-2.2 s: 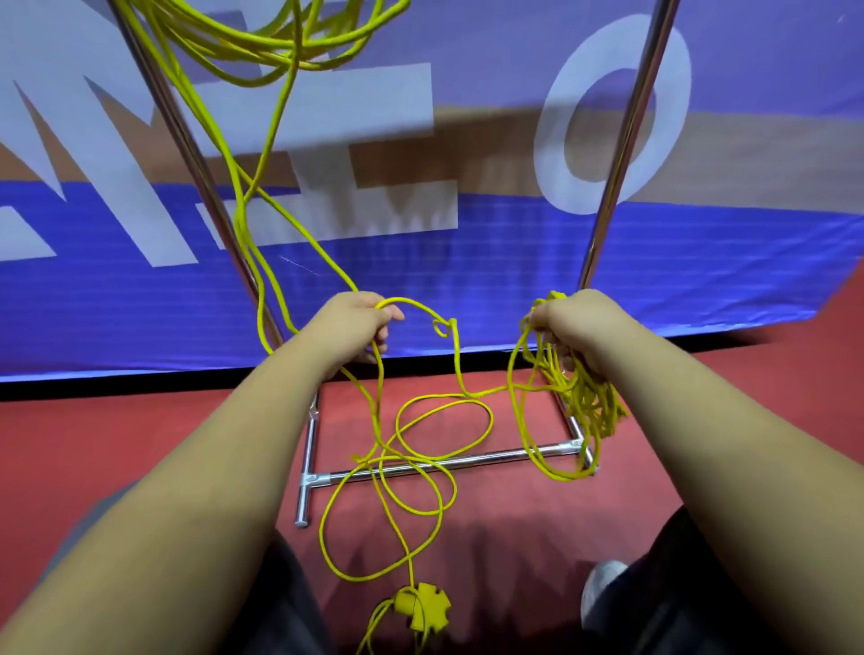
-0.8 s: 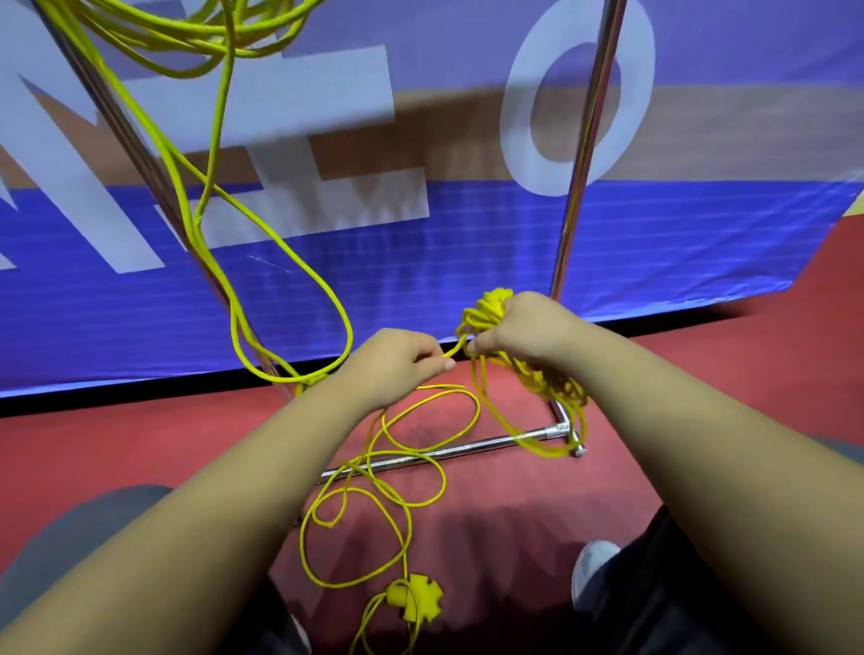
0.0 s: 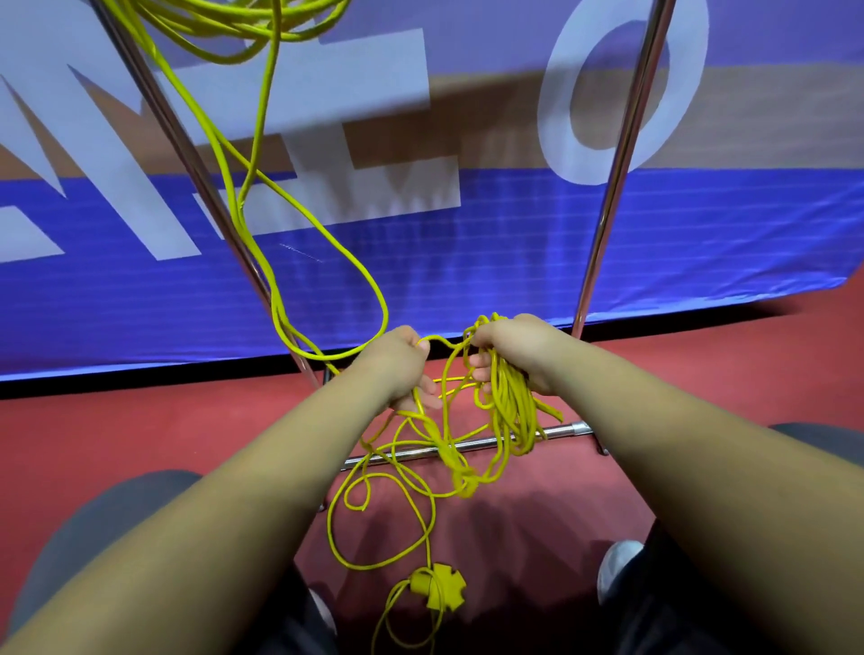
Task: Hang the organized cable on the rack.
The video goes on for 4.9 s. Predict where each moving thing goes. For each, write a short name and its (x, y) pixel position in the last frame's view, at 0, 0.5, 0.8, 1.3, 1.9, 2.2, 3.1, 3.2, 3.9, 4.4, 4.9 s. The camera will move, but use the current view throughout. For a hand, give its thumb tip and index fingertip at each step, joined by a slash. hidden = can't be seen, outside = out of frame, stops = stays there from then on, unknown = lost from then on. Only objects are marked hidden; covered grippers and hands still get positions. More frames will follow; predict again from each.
yellow extension cable with socket head: (508, 392) (467, 397) (457, 390) (483, 368) (531, 328) (522, 325) (556, 363) (553, 369) (517, 333) (532, 345) (538, 282)
left hand: (425, 341)/(425, 357) (415, 307)/(421, 335) (419, 293)/(418, 325) (438, 371)/(413, 394) (367, 442)/(380, 436) (411, 441)/(381, 431) (440, 380)/(457, 388) (439, 364)/(457, 362) (401, 438)/(406, 434) (414, 322)/(433, 321) (444, 114)/(450, 104)
right hand: (474, 344)/(472, 350) (423, 363)/(419, 362) (414, 357)/(415, 353) (468, 331)/(471, 320) (541, 276)/(546, 277) (515, 261)/(515, 266) (507, 308)/(517, 307) (489, 315)/(508, 323) (505, 301)/(509, 304) (514, 312)/(516, 310) (522, 240)/(524, 257)

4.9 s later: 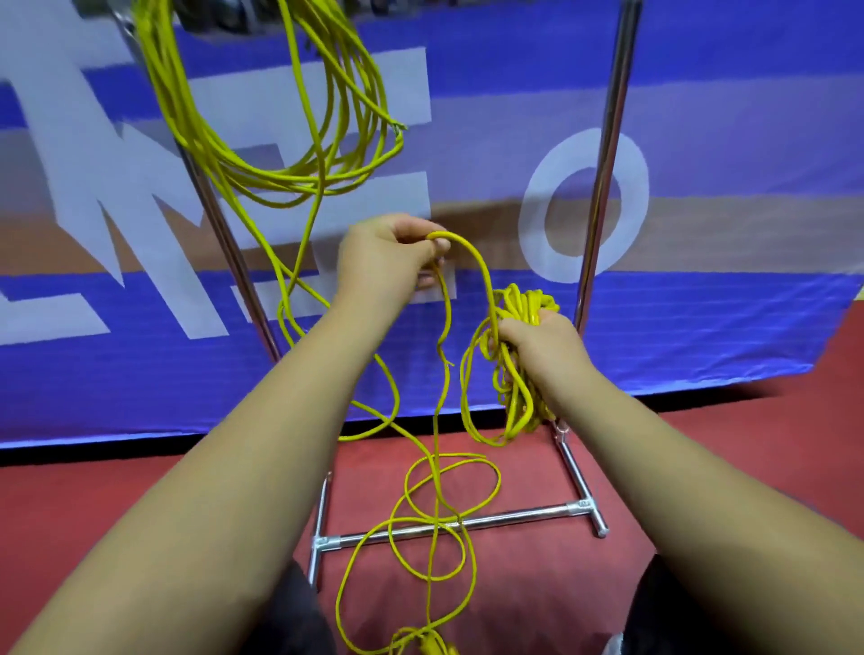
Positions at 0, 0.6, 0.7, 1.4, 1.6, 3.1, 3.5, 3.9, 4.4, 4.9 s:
yellow extension cable with socket head: (513, 371) (550, 170) (549, 189) (502, 397) (489, 402) (587, 418) (578, 416) (571, 407) (560, 427) (554, 451)
left hand: (437, 247)/(442, 241) outside outside (440, 489)/(444, 515) (423, 462)/(424, 458) (372, 459)/(373, 459) (439, 540)/(450, 541) (452, 565)/(457, 580) (418, 389)/(437, 400) (384, 458)/(384, 463)
right hand: (500, 337)/(503, 350) (529, 112)/(520, 123) (529, 132)/(522, 149) (472, 373)/(470, 373) (460, 380)/(461, 375) (589, 351)/(590, 370) (590, 346)/(596, 359) (574, 338)/(578, 346) (556, 355)/(571, 360) (519, 396)/(524, 395)

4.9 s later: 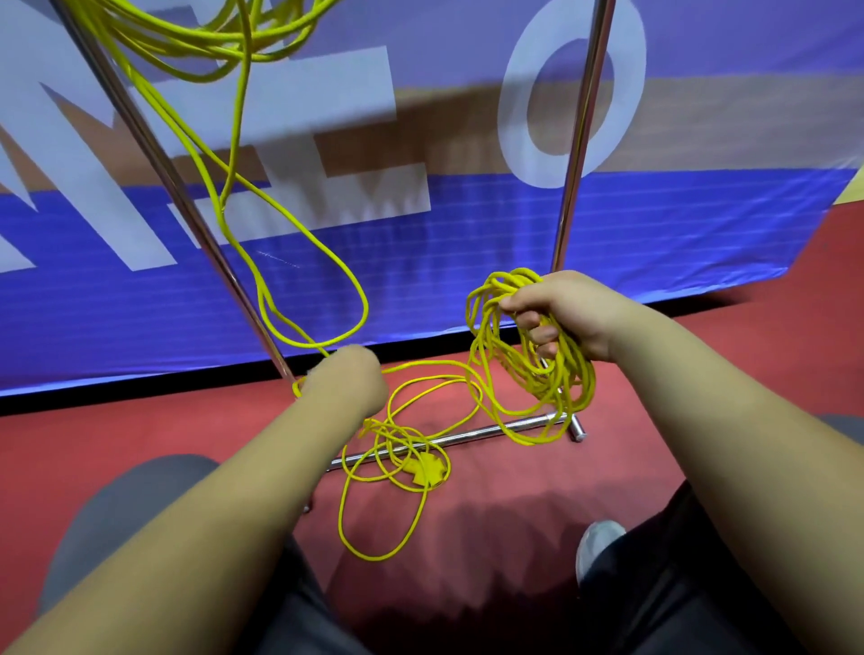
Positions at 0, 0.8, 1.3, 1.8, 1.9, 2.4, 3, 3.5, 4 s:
yellow extension cable with socket head: (540, 362) (488, 369) (449, 369) (475, 343) (477, 338) (496, 319) (522, 292) (552, 97) (528, 144)
left hand: (362, 381)/(363, 386) (437, 332)/(419, 328) (428, 297)/(416, 312) (428, 419)/(437, 416) (426, 431)/(437, 420) (358, 456)/(379, 472) (412, 128)/(390, 165) outside outside
right hand: (504, 306)/(508, 306) (450, 350)/(453, 355) (419, 355)/(424, 352) (459, 300)/(463, 302) (464, 292)/(471, 295) (495, 244)/(500, 244) (504, 233)/(507, 230) (475, 0)/(526, 20) (489, 31)/(504, 81)

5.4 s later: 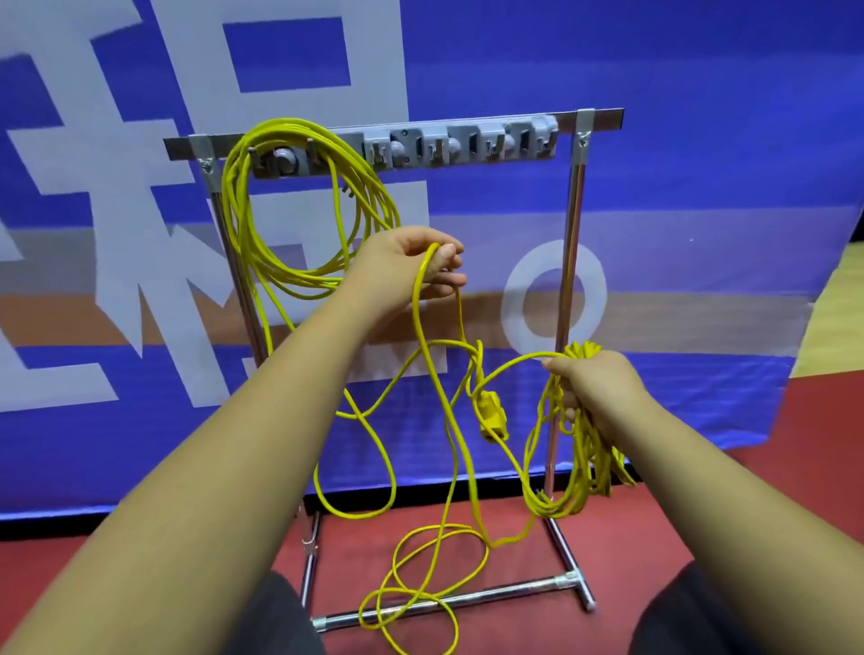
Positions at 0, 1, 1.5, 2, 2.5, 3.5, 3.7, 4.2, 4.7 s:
yellow extension cable with socket head: (581, 439) (527, 474) (544, 497) (509, 494) (545, 523) (518, 477) (521, 483) (532, 489) (543, 501)
left hand: (445, 253)/(456, 258) (430, 432)/(422, 456) (365, 422)/(340, 436) (459, 502)/(472, 479) (426, 489)/(424, 499) (435, 529)/(425, 517) (460, 611)/(480, 585) (409, 641)/(420, 648) (434, 439)/(402, 448)
right hand: (543, 364)/(559, 376) (510, 404)/(515, 415) (528, 418)/(527, 434) (472, 435)/(484, 450) (470, 489)/(511, 495) (512, 409)/(527, 417) (514, 412)/(522, 421) (516, 412)/(520, 426) (500, 452)/(508, 458)

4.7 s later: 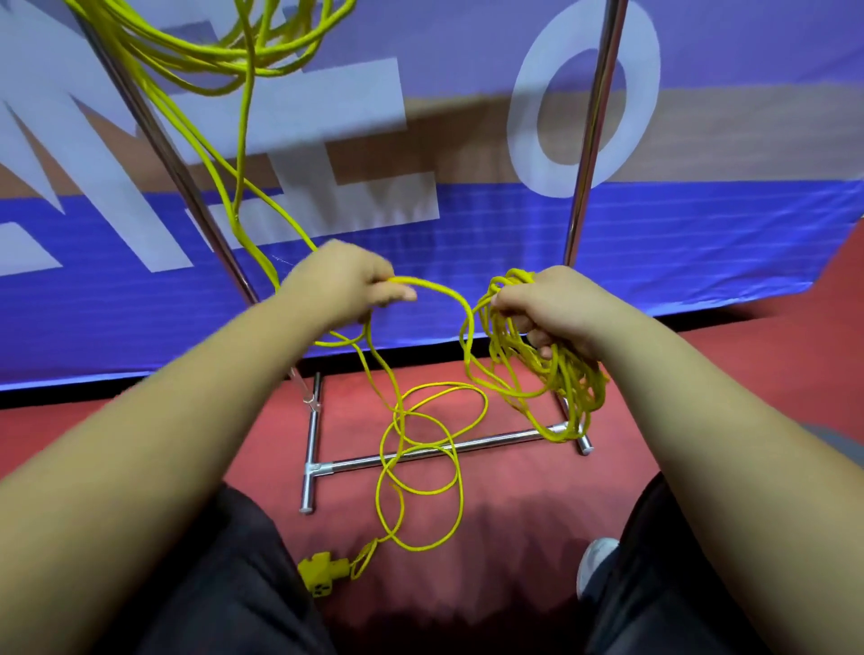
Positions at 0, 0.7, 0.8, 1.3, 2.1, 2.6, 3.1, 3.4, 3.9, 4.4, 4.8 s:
yellow extension cable with socket head: (547, 362) (529, 364) (530, 370) (508, 371) (457, 369) (484, 323) (487, 319) (494, 321) (531, 296) (452, 349) (460, 355)
left hand: (413, 294)/(374, 305) (362, 426)/(359, 423) (384, 399)/(368, 404) (436, 343)/(418, 341) (417, 280)/(406, 286) (397, 467)/(436, 461) (401, 474)/(386, 473) (414, 381)/(406, 384) (400, 327)/(406, 348) (388, 282)/(393, 291) (381, 343)/(389, 360)
right hand: (496, 307)/(505, 314) (491, 280)/(499, 295) (479, 296)/(490, 310) (464, 314)/(472, 320) (424, 343)/(436, 357) (463, 279)/(458, 290) (472, 256)/(479, 260) (468, 270)/(479, 271) (509, 260)/(521, 268) (429, 326)/(427, 336) (428, 315)/(431, 331)

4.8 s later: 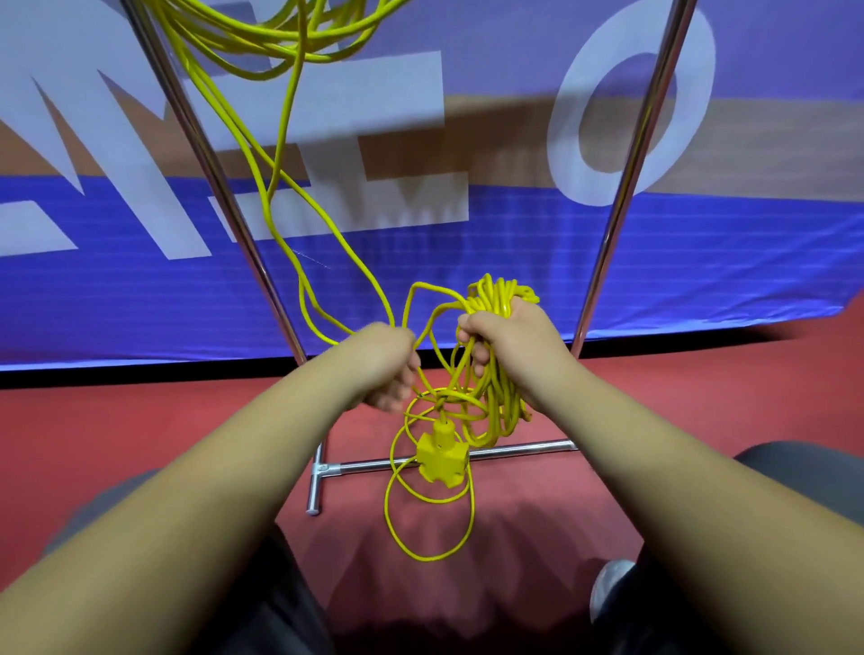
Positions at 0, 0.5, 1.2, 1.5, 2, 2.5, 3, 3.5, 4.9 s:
yellow extension cable with socket head: (494, 365) (494, 353) (495, 355) (498, 370) (491, 376) (494, 380) (492, 389) (493, 386) (506, 366)
left hand: (409, 347)/(417, 365) (448, 453)/(461, 403) (453, 378)/(458, 391) (435, 348)/(445, 366) (455, 393)/(449, 389) (435, 404)/(417, 375) (430, 409)/(407, 364) (430, 372)/(428, 339) (359, 439)/(363, 437)
right hand: (464, 321)/(466, 339) (481, 297)/(480, 309) (486, 301)/(485, 316) (453, 315)/(477, 329) (452, 321)/(471, 338) (458, 338)/(479, 344) (456, 355)/(472, 354) (458, 343)/(460, 350) (494, 304)/(501, 316)

